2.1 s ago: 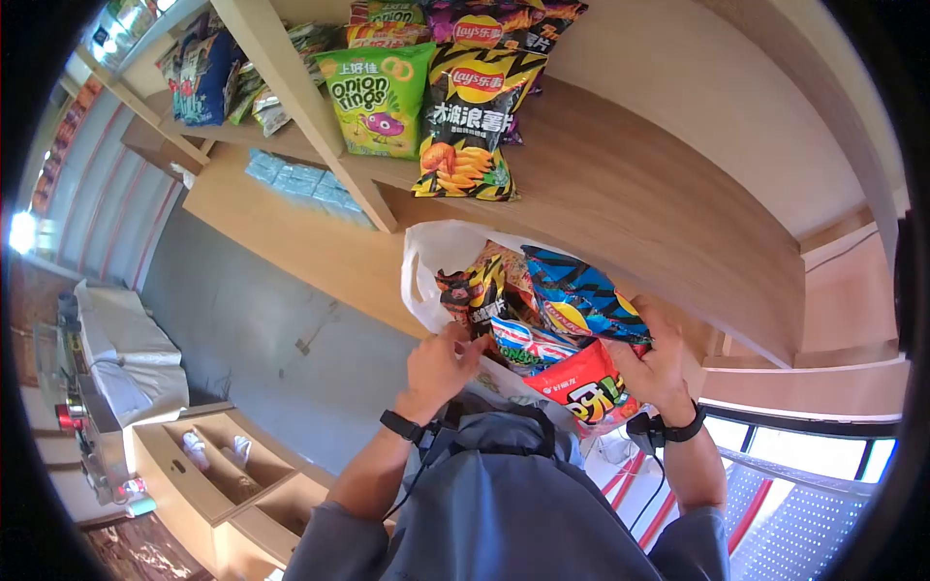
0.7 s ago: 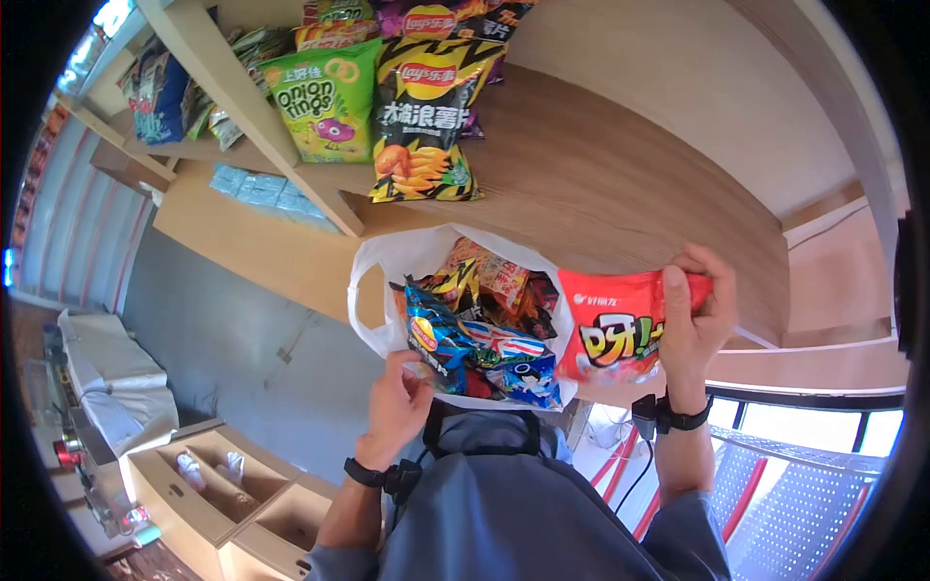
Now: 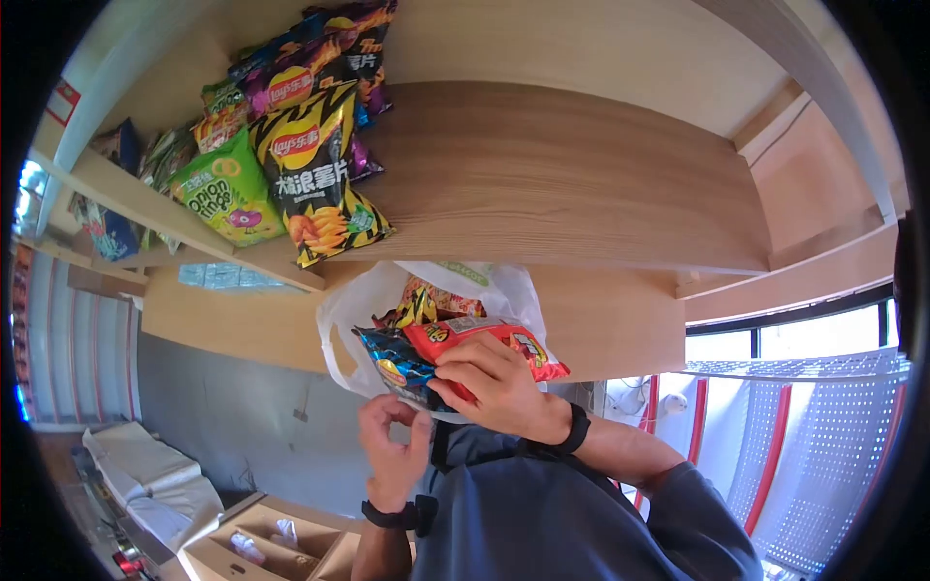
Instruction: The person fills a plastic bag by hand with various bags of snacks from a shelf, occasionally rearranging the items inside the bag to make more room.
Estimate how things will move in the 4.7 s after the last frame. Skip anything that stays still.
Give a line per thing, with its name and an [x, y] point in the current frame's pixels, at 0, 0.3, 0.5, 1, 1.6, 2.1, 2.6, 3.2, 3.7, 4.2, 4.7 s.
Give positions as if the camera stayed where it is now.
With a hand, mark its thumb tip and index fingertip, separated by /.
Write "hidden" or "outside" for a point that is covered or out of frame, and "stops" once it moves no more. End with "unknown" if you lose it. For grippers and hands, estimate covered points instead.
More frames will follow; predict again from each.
white plastic bag: [433, 337] [448, 331] [457, 328] [469, 328] [477, 327] [483, 333] [463, 331] [465, 338] [450, 347] [395, 361] [370, 365]
red snack bag: [487, 349] [475, 371] [480, 360] [490, 348] [505, 345] [524, 332] [520, 320] stops
black and yellow Lay's chip bag: [314, 177] [314, 177] [314, 177] [314, 177] [314, 177] [314, 177] [314, 177] [314, 177] [314, 177] [314, 177] [355, 184]
purple Lay's chip bag: [295, 87] [295, 87] [295, 87] [295, 87] [295, 87] [295, 87] [295, 87] [295, 87] [295, 87] [295, 87] [331, 83]
left hand: [426, 413]/[393, 393] [466, 424]/[420, 367] [462, 402]/[445, 366] [465, 357]/[467, 343] [507, 351]/[530, 322] [531, 329]/[546, 312] [543, 350]/[551, 313] [452, 345]/[439, 314] [332, 333]/[333, 310] [313, 347]/[307, 315] [306, 359]/[298, 329]
right hand: [435, 393]/[441, 372] [442, 423]/[450, 403] [479, 408]/[478, 376] [558, 335]/[560, 331] [561, 325]/[557, 329] [581, 328]/[574, 330] [576, 322]/[570, 325] [583, 326]/[577, 333] [591, 329]/[587, 337] [349, 221]/[399, 134] [346, 179]/[376, 134]

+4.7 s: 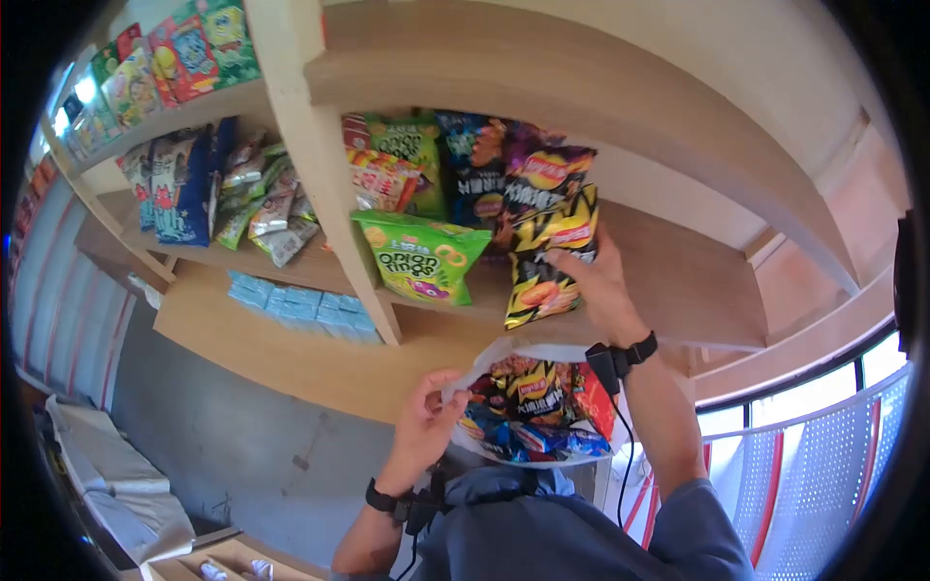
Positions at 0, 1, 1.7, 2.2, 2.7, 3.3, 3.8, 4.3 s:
white plastic bag: [530, 404] [558, 381] [557, 384] [554, 387] [546, 384] [549, 382] stops
black and yellow Lay's chip bag: [552, 261] [559, 428] [534, 375] [488, 365] [510, 365] [508, 354] stops
purple Lay's chip bag: [546, 177] [520, 390] [561, 382] stops
green onion rings bag: [421, 259] [483, 288] [491, 288] [487, 292] [486, 294] [540, 381] [550, 353] [560, 345]
left hand: [461, 398]/[454, 371] [478, 336]/[446, 290] [483, 346]/[447, 305] [485, 354]/[445, 313] [464, 353]/[431, 314] [456, 356]/[440, 331] [491, 358]/[476, 336] [483, 365]/[471, 347]
right hand: [548, 256]/[561, 227] [569, 424]/[563, 397] [541, 393]/[558, 361] [511, 374]/[501, 352] [507, 376]/[497, 343] [561, 394]/[569, 368] [584, 370]/[579, 357] [556, 369]/[546, 351]

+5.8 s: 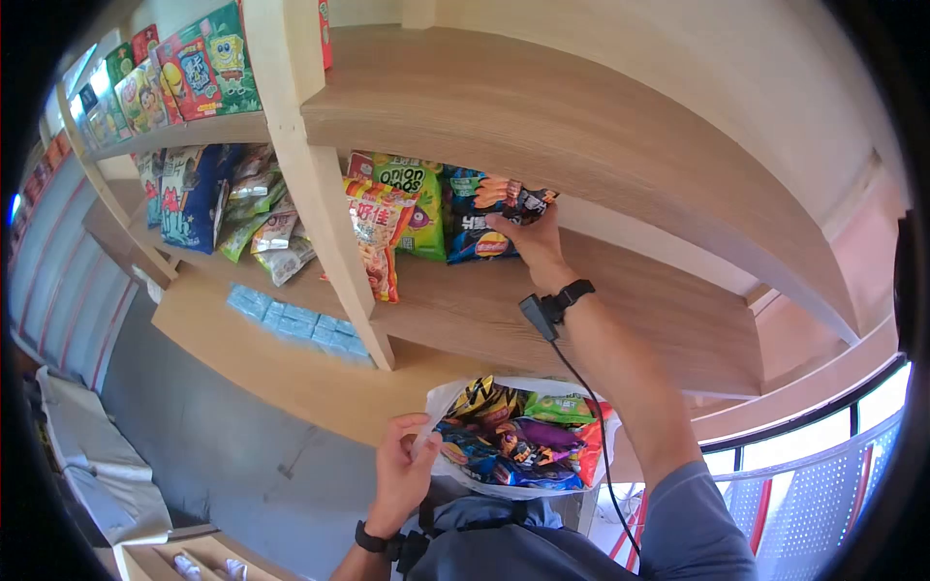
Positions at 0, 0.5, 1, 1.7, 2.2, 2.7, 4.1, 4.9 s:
white plastic bag: [519, 436] [521, 430] [536, 436] [540, 421] [533, 413] [534, 421] [519, 430] [518, 431]
blue Lay's chip bag: [480, 218] [553, 267] [582, 473] [582, 473] [582, 473] [585, 470] [559, 435] [559, 445]
purple Lay's chip bag: [532, 203] [597, 222] [640, 351] [556, 418] [519, 400] [525, 414] [492, 432] [488, 439]
left hand: [437, 437]/[426, 422] [449, 432]/[436, 411] [516, 443]/[510, 411] [476, 413]/[468, 394] [498, 429]/[481, 416] [497, 447]/[486, 434] [452, 443]/[443, 434] [445, 453]/[447, 433]
right hand: [490, 218]/[528, 191] [580, 264]/[584, 245] [646, 374]/[652, 346] [571, 419]/[572, 397] [588, 458]/[587, 415] [592, 495]/[601, 465] [560, 461]/[559, 422] [523, 431]/[528, 372]

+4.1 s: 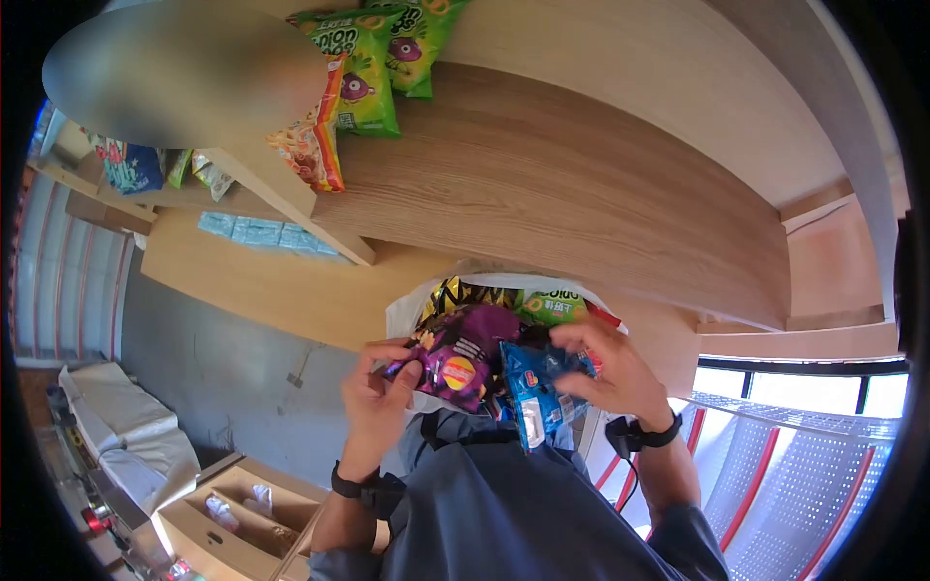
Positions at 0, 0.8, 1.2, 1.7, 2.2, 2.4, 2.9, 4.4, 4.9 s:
blue Lay's chip bag: [538, 389] [528, 420] [528, 420] [528, 420] [528, 420] [528, 420] [528, 420] [456, 346] [461, 345]
purple Lay's chip bag: [462, 356] [461, 361] [468, 346] [500, 319] [478, 328] [472, 319] [471, 298] [479, 282] [479, 282]
left hand: [417, 366]/[407, 354] [412, 377]/[412, 353] [409, 369]/[411, 351] [457, 362]/[468, 347] [428, 353]/[423, 340] [427, 366]/[416, 351] [420, 386]/[410, 373] [440, 384]/[431, 368] [429, 376]/[422, 360]
right hand: [551, 396]/[553, 342] [512, 344]/[519, 268] [510, 358]/[524, 275] [535, 314]/[529, 290] [484, 388]/[485, 307] [483, 349]/[485, 282] [476, 303]/[482, 248] [484, 364]/[474, 329] [488, 366]/[456, 314]

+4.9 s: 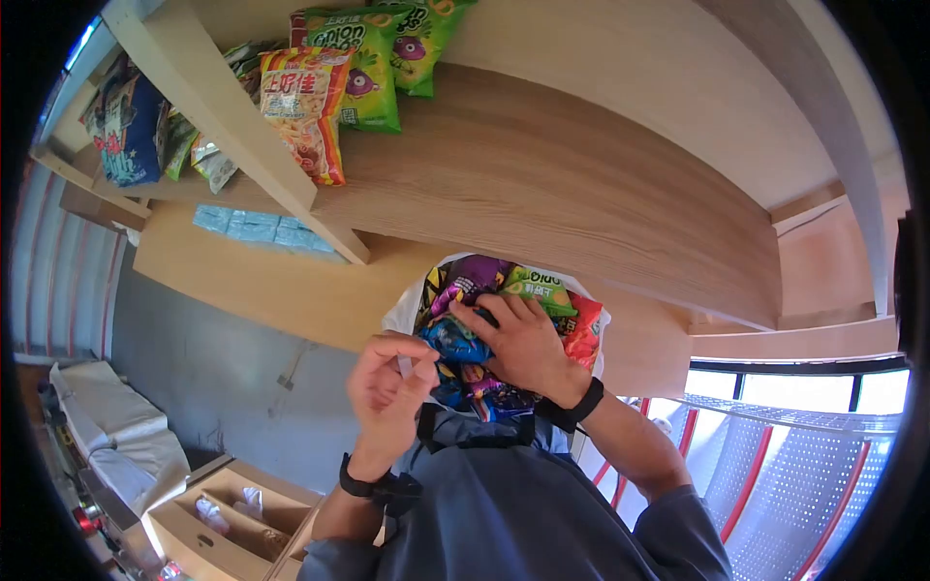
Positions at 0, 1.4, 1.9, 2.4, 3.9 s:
white plastic bag: [498, 334] [423, 377] [445, 350] [510, 345] [553, 339]
orange striped snack bag: [305, 110] [277, 127] [405, 133] [580, 320] [513, 353]
green onion rings bag: [356, 68] [347, 77] [476, 63] [655, 243] [595, 345]
left hand: [429, 366]/[422, 350] [380, 441]/[361, 414] [387, 411]/[376, 384] [435, 399]/[386, 347] [554, 366]/[562, 319]
right hand: [485, 361]/[454, 309] [309, 77]/[340, 67] [484, 90]/[488, 93] [651, 314]/[645, 299] [609, 356]/[626, 336]

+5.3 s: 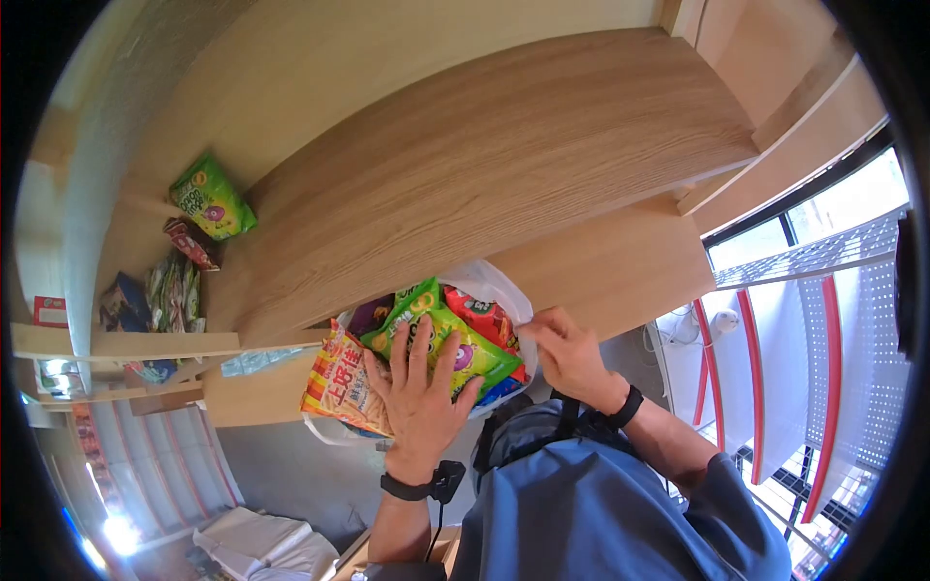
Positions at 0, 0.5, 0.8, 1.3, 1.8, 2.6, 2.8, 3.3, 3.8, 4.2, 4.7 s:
white plastic bag: [429, 356] [426, 355] [422, 358] [422, 359] [424, 356] [406, 368] [401, 367] [393, 370] [400, 369] [379, 379] [354, 399]
orange striped snack bag: [349, 381] [349, 381] [349, 381] [349, 381] [349, 381] [349, 381] [349, 381] [353, 380] [373, 393] [378, 394] [372, 387]
green onion rings bag: [443, 341] [438, 346] [436, 345] [436, 343] [439, 345] [460, 363] [472, 363] [438, 362] [431, 368] [438, 358] [438, 350]
left hand: [477, 381]/[457, 339] [475, 386]/[459, 344] [473, 387]/[456, 345] [472, 383]/[454, 341] [475, 386]/[448, 338] [485, 398]/[459, 347] [480, 384]/[459, 338] [413, 396]/[376, 368] [359, 404]/[315, 389] [342, 417]/[315, 404] [316, 434]/[292, 424]
right hand: [534, 342]/[523, 329] [525, 348]/[526, 330] [530, 350]/[529, 342] [540, 357]/[541, 349] [527, 349]/[531, 332] [503, 369]/[481, 316] [486, 430]/[452, 404] [510, 373]/[490, 345] [463, 424]/[447, 404] [445, 415]/[430, 381] [432, 430]/[387, 402]

